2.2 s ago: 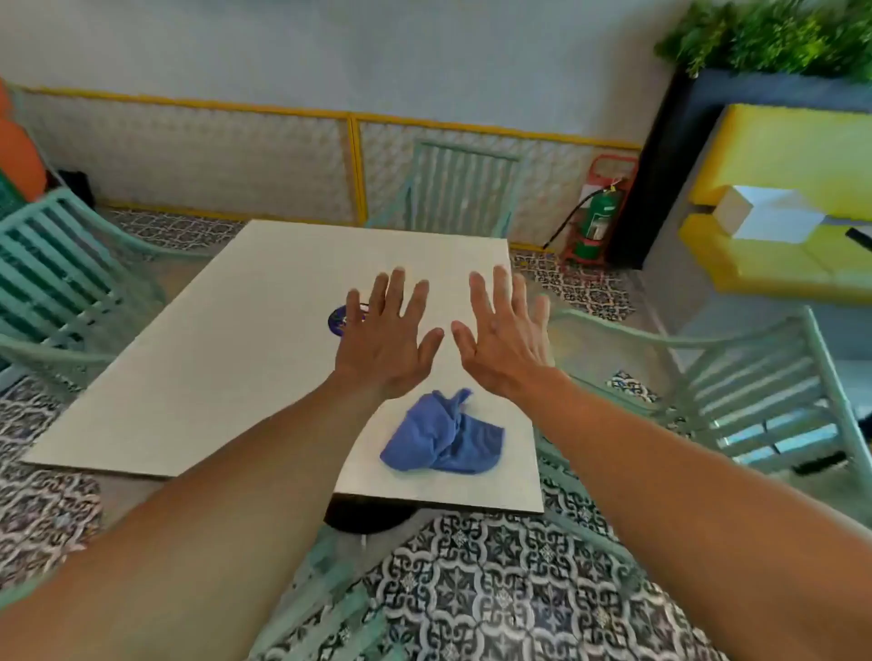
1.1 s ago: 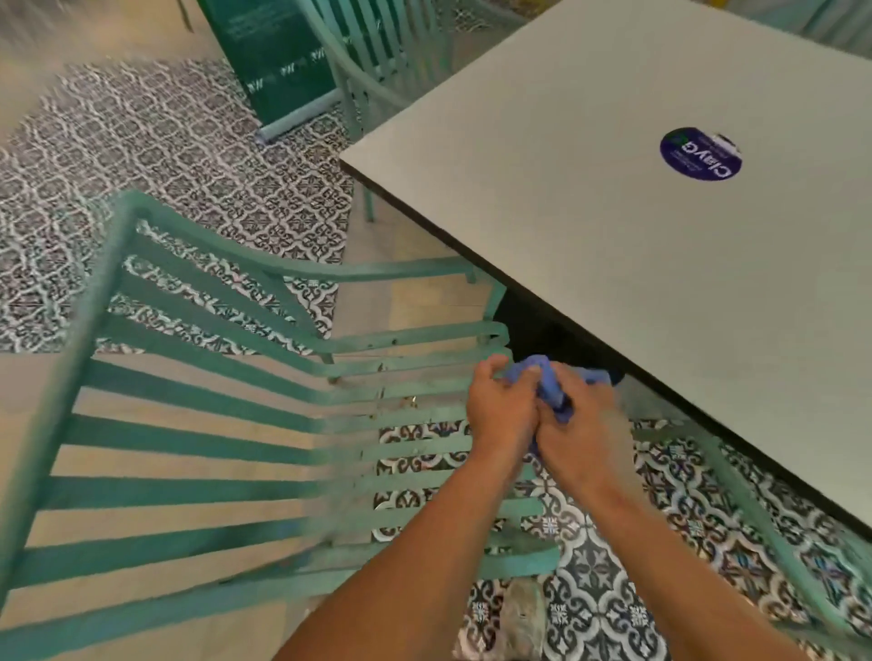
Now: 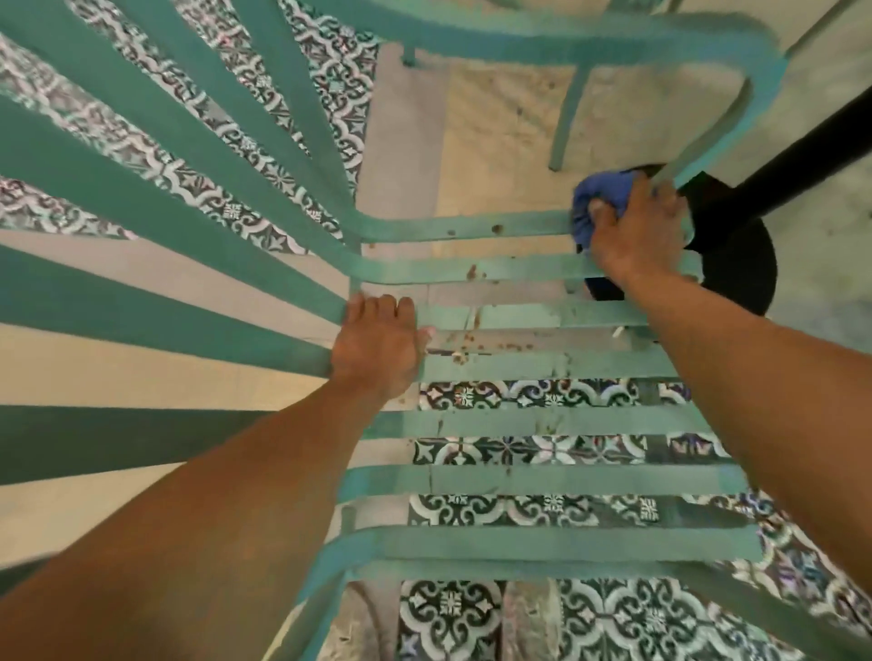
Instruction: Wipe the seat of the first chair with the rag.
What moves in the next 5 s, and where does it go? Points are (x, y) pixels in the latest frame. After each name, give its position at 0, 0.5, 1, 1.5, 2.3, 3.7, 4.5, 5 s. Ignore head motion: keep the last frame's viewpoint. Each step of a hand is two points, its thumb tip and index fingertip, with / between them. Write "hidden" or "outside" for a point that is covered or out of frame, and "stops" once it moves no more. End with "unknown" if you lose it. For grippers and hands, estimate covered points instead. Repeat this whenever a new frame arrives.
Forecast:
blue cloth rag: (599, 202) (438, 229) (368, 258) (595, 261) (455, 320) (497, 436) (598, 491) (414, 479)
left hand: (427, 325)/(401, 308) (427, 322)/(404, 305) (391, 337)/(387, 307) (427, 321)/(401, 308) (414, 338)/(400, 316) (428, 322)/(398, 312) stops
right hand: (605, 201)/(637, 173) (457, 254)/(450, 206) (371, 294)/(364, 259) (575, 284)/(576, 265) (436, 359)/(426, 317) (498, 459)/(470, 408) (583, 511)/(581, 508) (349, 557)/(351, 553)

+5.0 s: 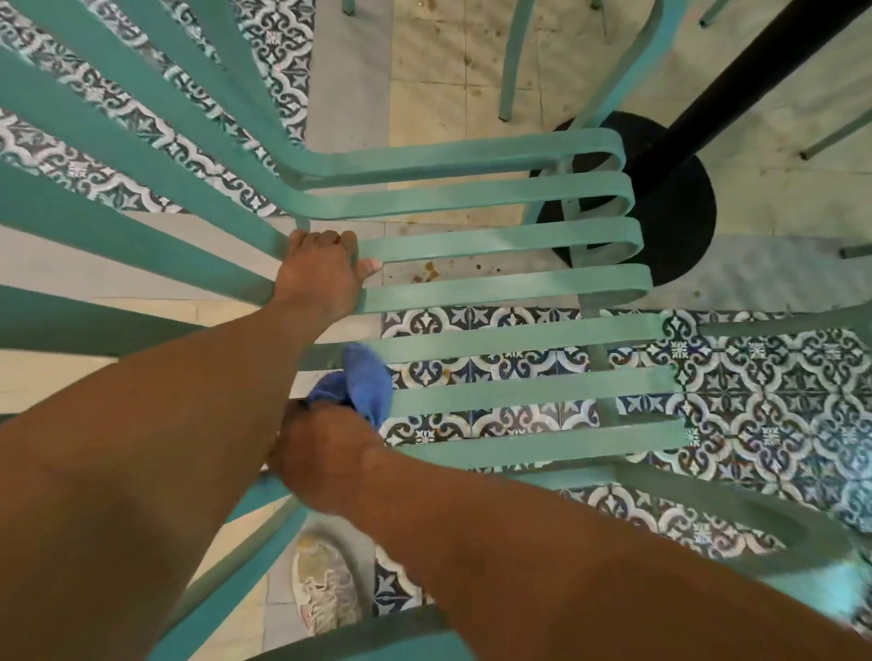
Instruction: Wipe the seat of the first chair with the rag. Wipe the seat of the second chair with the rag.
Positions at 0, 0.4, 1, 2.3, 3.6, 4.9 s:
blue cloth rag: (357, 386) (657, 428) (495, 386) (574, 374) hidden hidden
left hand: (372, 255)/(342, 250) (371, 256)/(343, 254) (374, 255)/(345, 252) (487, 363)/(458, 305) unknown
right hand: (303, 475)/(306, 475) (644, 450)/(645, 458) (507, 379)/(498, 353) (595, 357)/(600, 329) unknown

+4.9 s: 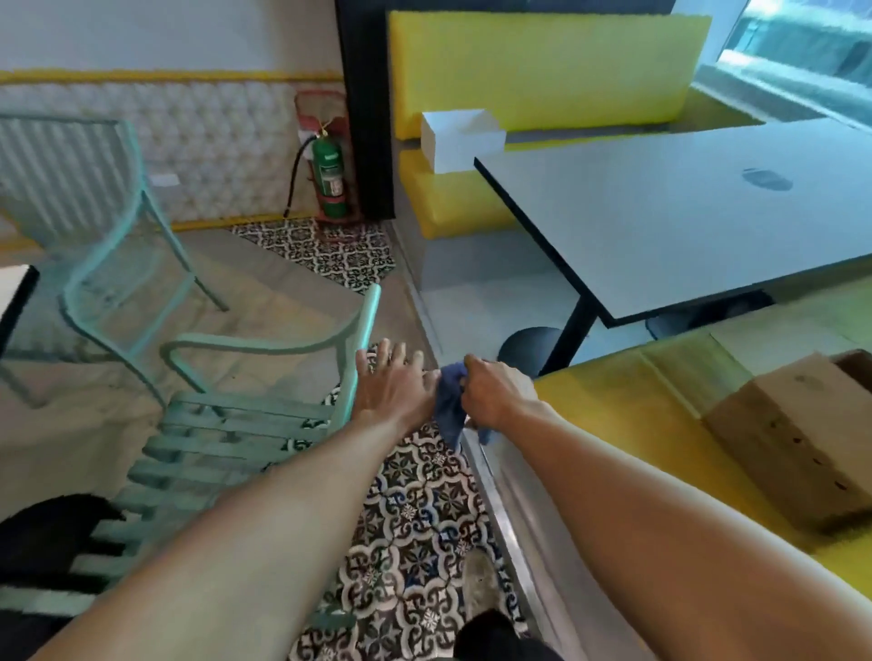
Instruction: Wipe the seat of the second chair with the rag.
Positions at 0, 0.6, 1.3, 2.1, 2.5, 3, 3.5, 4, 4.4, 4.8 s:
blue cloth rag: (452, 402) (404, 256) (204, 323) (200, 415) (151, 495) (129, 574) (176, 568) (236, 540) (150, 482) (186, 488)
left hand: (436, 367)/(418, 349) (365, 244)/(347, 252) (213, 333)/(192, 357) (219, 396)/(217, 409) (244, 488)/(234, 526) (261, 536)/(264, 561) (258, 541)/(264, 559) (270, 539)/(264, 563) (263, 544)/(260, 568) (261, 541)/(264, 558)
right hand: (466, 390)/(467, 378) (409, 241)/(406, 235) (207, 314)/(200, 315) (206, 412)/(202, 413) (144, 488)/(159, 492) (163, 561)/(137, 592) (192, 544)/(194, 573) (265, 516)/(265, 540) (175, 470)/(172, 490) (196, 459)/(203, 478)

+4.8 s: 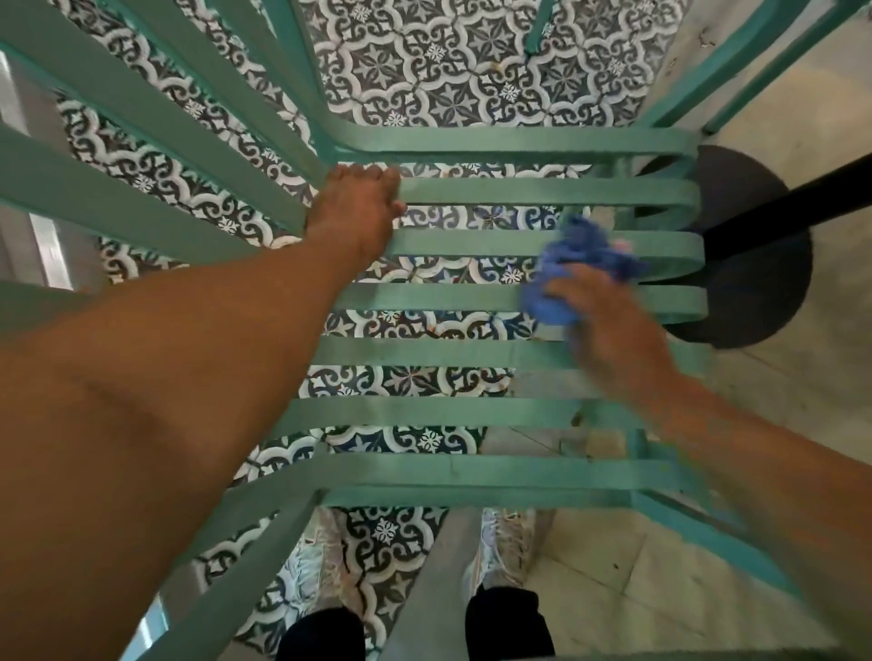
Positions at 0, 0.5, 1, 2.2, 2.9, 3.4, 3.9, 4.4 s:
blue cloth rag: (576, 267) (383, 315) (608, 360) (673, 455) (710, 396) (501, 320) (414, 323) (522, 246)
right hand: (585, 328)/(554, 296) (347, 376)/(324, 331) (573, 411)/(538, 375) (735, 568)/(655, 497) (717, 402)/(708, 363) (521, 338)/(509, 302) (389, 308)/(387, 268) (522, 249)/(540, 229)

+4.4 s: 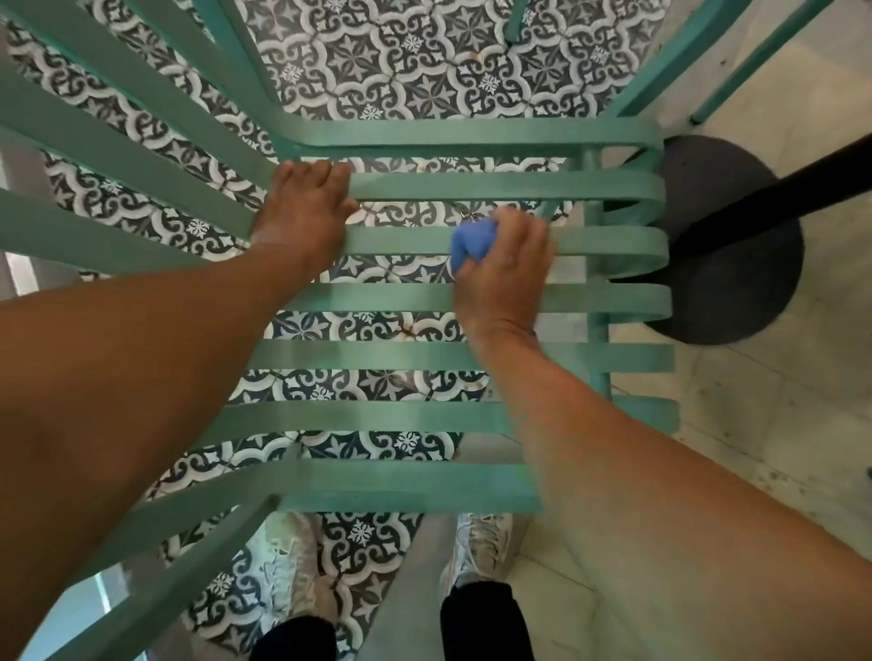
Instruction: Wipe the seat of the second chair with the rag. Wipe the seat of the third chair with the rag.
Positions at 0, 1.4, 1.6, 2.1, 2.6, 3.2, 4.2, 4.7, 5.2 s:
left hand: (346, 190)/(340, 165) outside unknown

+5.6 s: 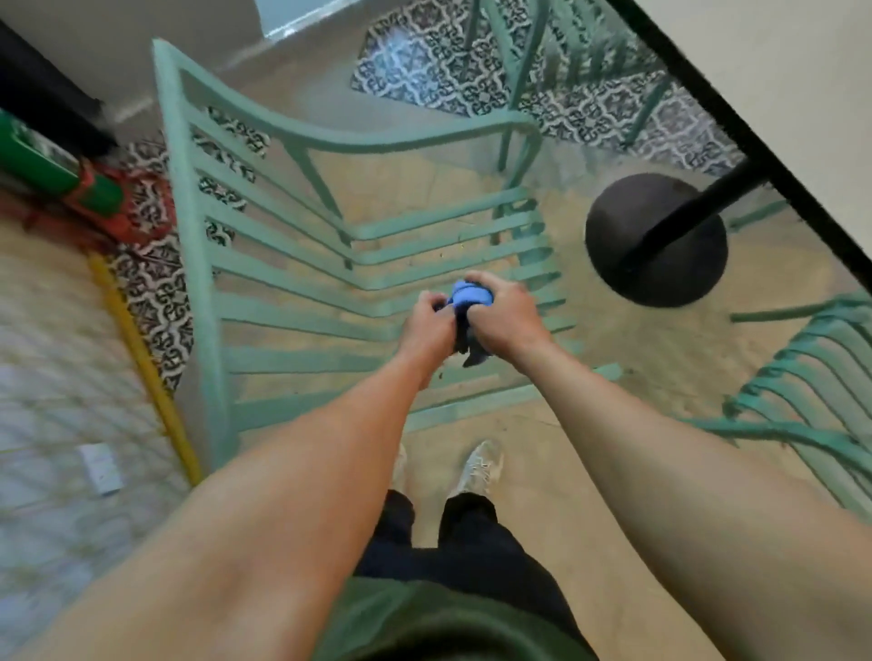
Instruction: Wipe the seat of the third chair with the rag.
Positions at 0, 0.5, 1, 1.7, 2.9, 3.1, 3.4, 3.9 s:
blue cloth rag: (470, 308) (439, 257) (427, 217) (433, 218) (412, 262) (497, 256) (471, 280) (555, 274)
left hand: (463, 313)/(458, 311) (419, 258)/(427, 248) (408, 284)/(395, 270) (406, 279)/(393, 266) (399, 283)/(393, 271) (406, 280)/(392, 264) stops
right hand: (477, 313)/(461, 275) (436, 253)/(421, 244) (428, 213)/(418, 203) (471, 232)/(463, 212) (400, 294)/(401, 287) (489, 268)/(497, 261) (445, 287)/(451, 281) (545, 275)/(563, 270)

